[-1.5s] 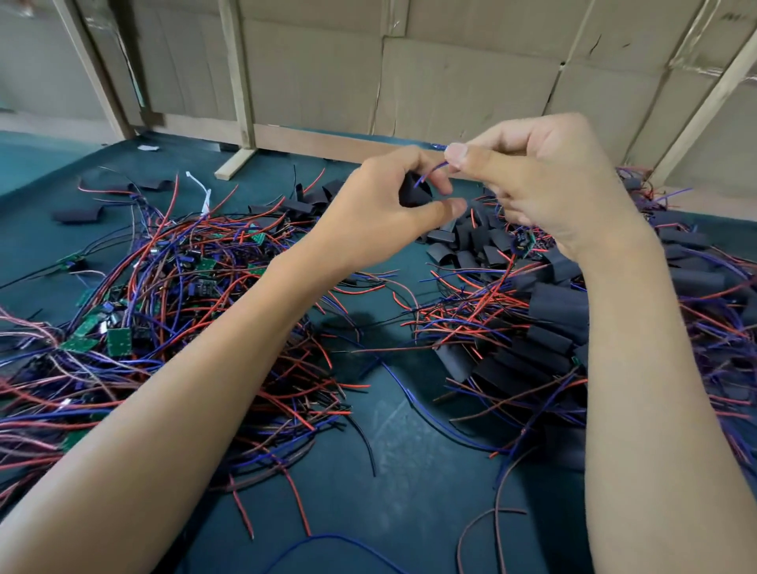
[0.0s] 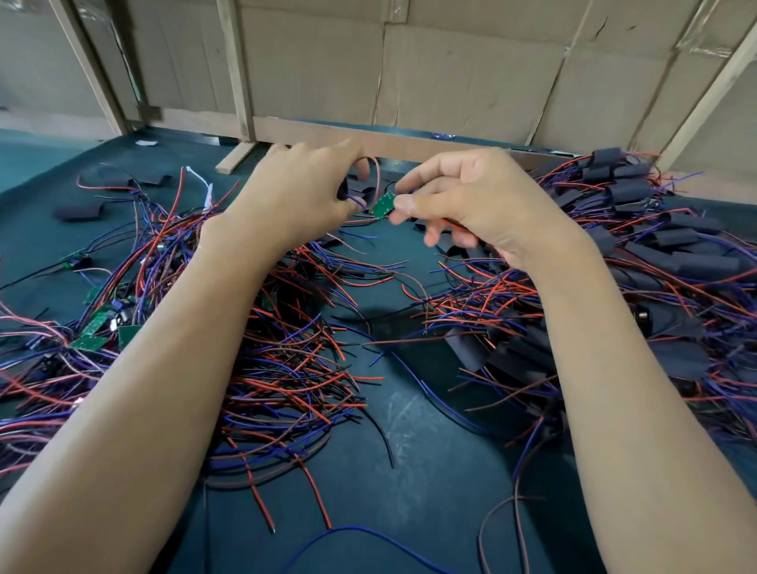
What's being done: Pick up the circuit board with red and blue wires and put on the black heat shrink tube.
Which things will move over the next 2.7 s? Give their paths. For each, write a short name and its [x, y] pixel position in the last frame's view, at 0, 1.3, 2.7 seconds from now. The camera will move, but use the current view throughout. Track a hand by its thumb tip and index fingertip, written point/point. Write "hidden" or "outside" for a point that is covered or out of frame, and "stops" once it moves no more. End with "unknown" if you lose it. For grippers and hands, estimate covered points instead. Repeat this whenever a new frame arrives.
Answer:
green circuit board with red and blue wires: [383, 205] [420, 176] [409, 215]
left hand: [363, 196]/[363, 170] [399, 224]/[353, 232] [409, 217]/[419, 78]
right hand: [399, 205]/[403, 196] [423, 176]/[422, 174] [387, 193]/[378, 196]

